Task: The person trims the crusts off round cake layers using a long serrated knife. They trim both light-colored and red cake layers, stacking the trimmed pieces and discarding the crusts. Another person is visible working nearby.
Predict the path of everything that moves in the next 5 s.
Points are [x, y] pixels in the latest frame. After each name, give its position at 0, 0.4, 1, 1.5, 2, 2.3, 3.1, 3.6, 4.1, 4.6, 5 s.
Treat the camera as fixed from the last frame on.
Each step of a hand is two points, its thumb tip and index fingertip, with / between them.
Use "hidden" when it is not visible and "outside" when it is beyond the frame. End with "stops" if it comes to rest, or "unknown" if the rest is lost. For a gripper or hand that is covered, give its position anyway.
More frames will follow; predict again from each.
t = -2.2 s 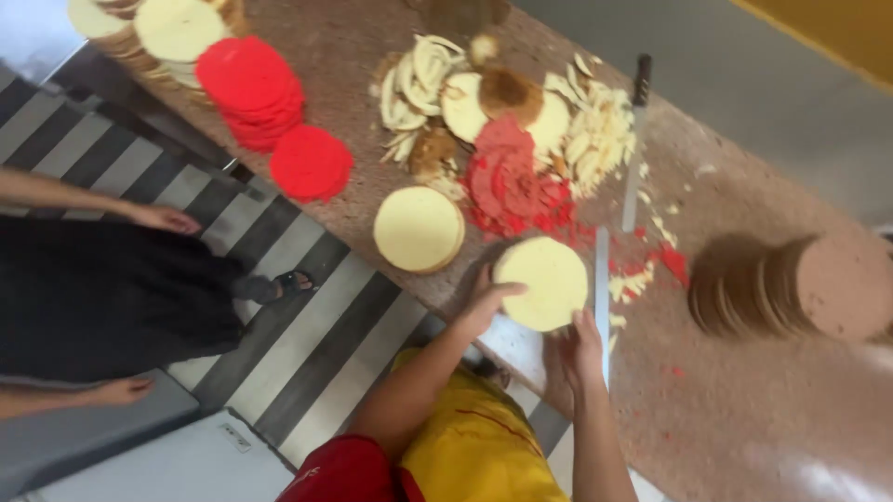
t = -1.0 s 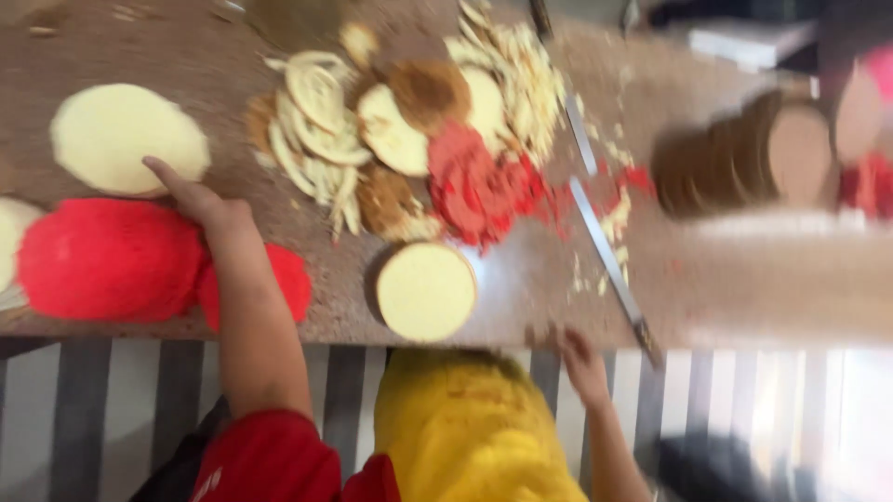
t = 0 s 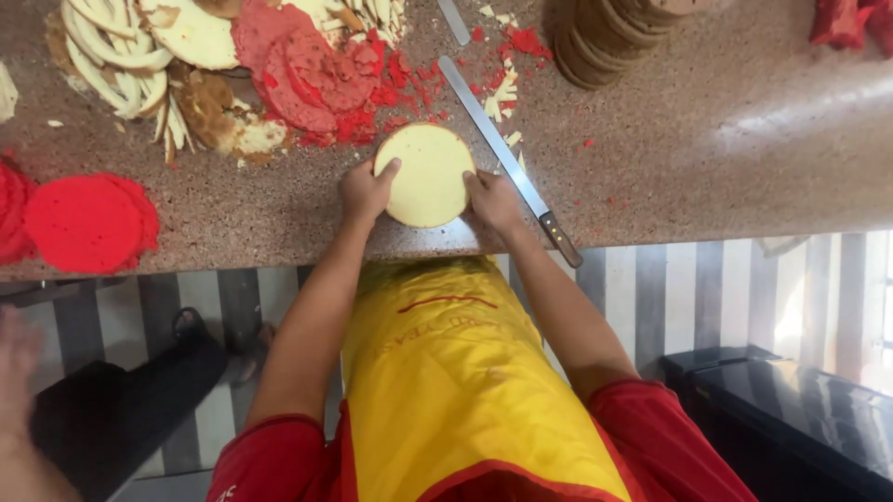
pale round cake stack with brown crust: [424, 174] [431, 184] [433, 177] [434, 176] [427, 172] [434, 167] [448, 175] [444, 167] [447, 161] [449, 154] [445, 163]
long serrated knife with wooden handle: [509, 160] [509, 160] [509, 160] [509, 160] [509, 160] [509, 160] [535, 205] [514, 217] [513, 234] [494, 189] [533, 226]
left hand: [396, 162]/[387, 161] [408, 172]/[389, 168] [403, 174]/[392, 157] [401, 174]/[394, 155] [401, 170]/[368, 145] [409, 152]/[393, 130] [477, 162]/[460, 125] [471, 155]/[460, 119] [475, 152]/[463, 119] [477, 153]/[465, 120] [434, 176]/[363, 171]
right hand: [465, 176]/[468, 188] [471, 178]/[481, 172] [475, 174]/[483, 166] [478, 173]/[485, 167] [460, 143]/[461, 149] [505, 175]/[510, 166] [543, 298]/[551, 278] [525, 309]/[530, 287] [530, 326]/[536, 310] [504, 275]/[510, 272] [538, 291]/[546, 291]

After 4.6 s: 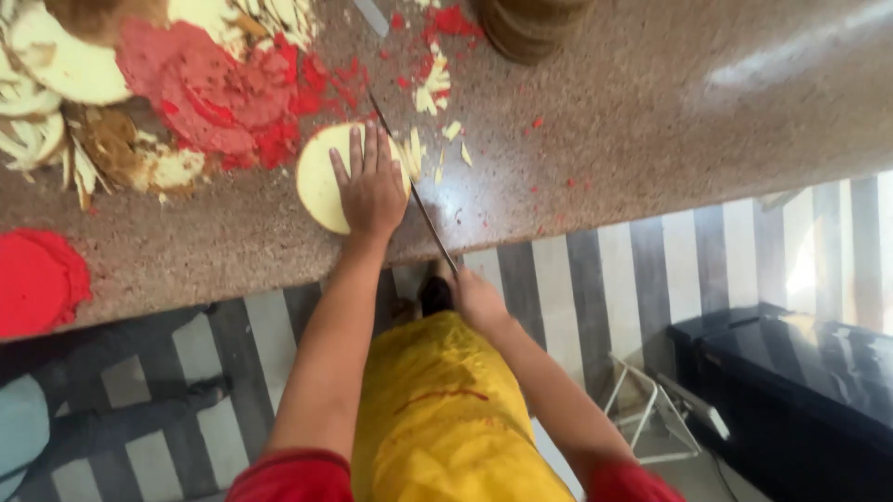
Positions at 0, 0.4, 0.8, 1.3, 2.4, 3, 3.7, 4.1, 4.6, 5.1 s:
long serrated knife with wooden handle: [420, 202] [468, 234] [447, 223] [432, 238] [452, 224] [418, 201] [453, 242] [444, 228] [429, 203] [459, 230]
left hand: [397, 168]/[380, 134] [358, 196]/[280, 200] [376, 162]/[348, 133] [403, 153]/[392, 118] [340, 176]/[283, 126] [402, 156]/[390, 125] [363, 182]/[303, 158] [414, 153]/[401, 121] [410, 157]/[397, 125] [363, 178]/[303, 153]
right hand: [450, 287]/[457, 283] [490, 299]/[499, 297] [476, 312]/[479, 292] [461, 329]/[459, 308] [481, 310]/[483, 303] [438, 265]/[440, 250] [481, 314]/[487, 315] [470, 306]/[476, 307] [456, 277]/[459, 255] [483, 301]/[488, 300]

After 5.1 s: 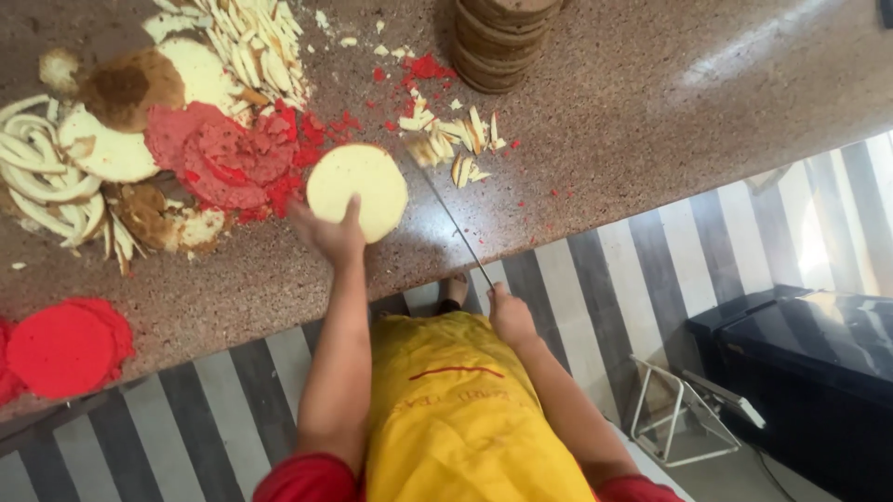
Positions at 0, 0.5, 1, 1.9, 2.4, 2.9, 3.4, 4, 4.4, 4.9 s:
long serrated knife with wooden handle: [458, 230] [436, 222] [425, 209] [458, 231] [439, 233] [435, 216] [421, 195] [459, 235] [440, 226] [416, 179]
left hand: [357, 194]/[298, 180] [401, 169]/[387, 139] [400, 166]/[385, 136] [381, 176]/[343, 131] [395, 159]/[386, 131] [401, 161]/[385, 133] [400, 163]/[386, 137] [367, 182]/[332, 145] [407, 164]/[393, 137] [406, 164]/[393, 135]
right hand: [492, 294]/[496, 293] [473, 298]/[479, 299] [456, 276]/[456, 264] [487, 305]/[491, 302] [477, 307]/[485, 307] [465, 282]/[471, 278] [450, 261]/[454, 254] [493, 316]/[498, 313] [466, 289]/[472, 286] [438, 246]/[445, 246]

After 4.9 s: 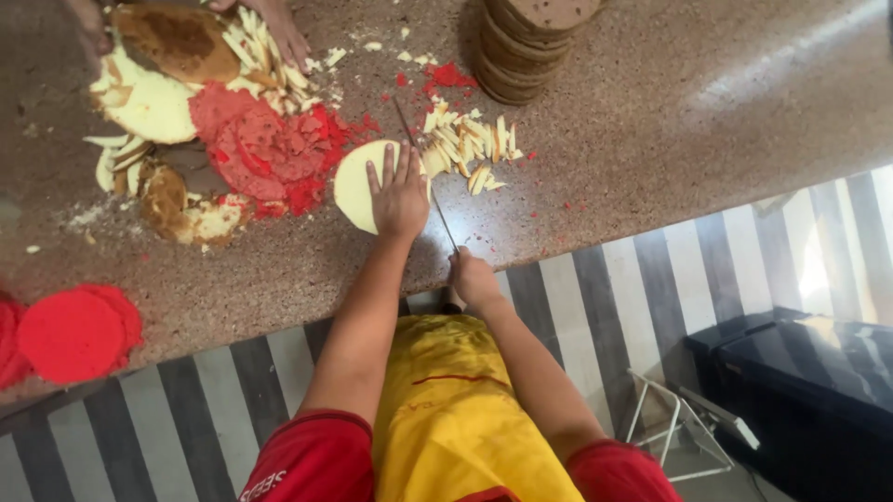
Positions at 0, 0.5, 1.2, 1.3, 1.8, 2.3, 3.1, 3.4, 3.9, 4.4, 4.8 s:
pale round cake stack with brown crust: [381, 187] [375, 186] [385, 185] [384, 185] [383, 187] [404, 169] [394, 176] [393, 175] [397, 180] [400, 178] [393, 176]
long serrated knife with wooden handle: [433, 191] [459, 257] [465, 245] [455, 221] [470, 233] [484, 243] [475, 235] [443, 177] [472, 227] [488, 238] [464, 225]
left hand: [425, 176]/[413, 147] [371, 195]/[333, 177] [419, 179]/[416, 141] [418, 183]/[412, 145] [422, 183]/[416, 143] [406, 185]/[355, 164] [440, 168]/[425, 136] [437, 171]/[425, 140] [423, 177]/[397, 147] [415, 181]/[382, 143] [435, 168]/[421, 139]
right hand: [452, 258]/[459, 258] [491, 325]/[494, 324] [487, 310]/[492, 311] [476, 283]/[480, 285] unknown

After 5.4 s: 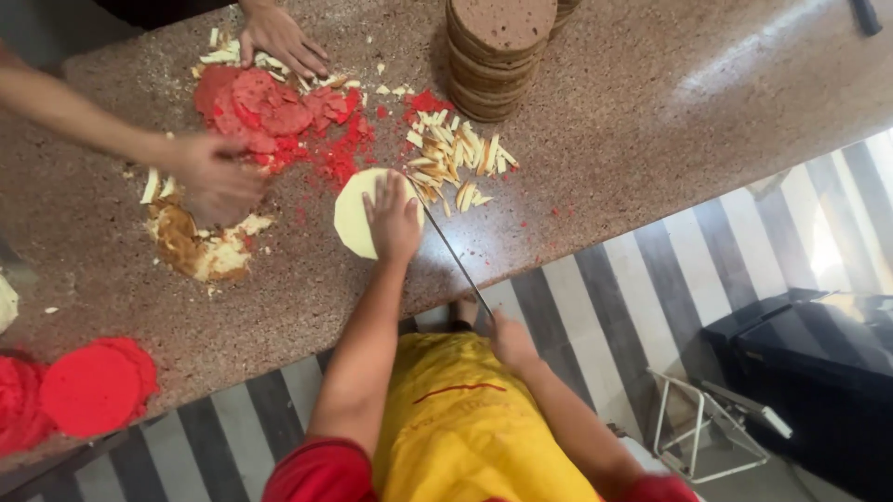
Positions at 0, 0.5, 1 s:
long serrated knife with wooden handle: [455, 255] [469, 270] [426, 233]
left hand: [410, 201]/[387, 174] [403, 213]/[373, 176] [415, 211]/[402, 184]
right hand: [482, 317]/[486, 312] [497, 342]/[501, 338] [465, 313]/[469, 308]

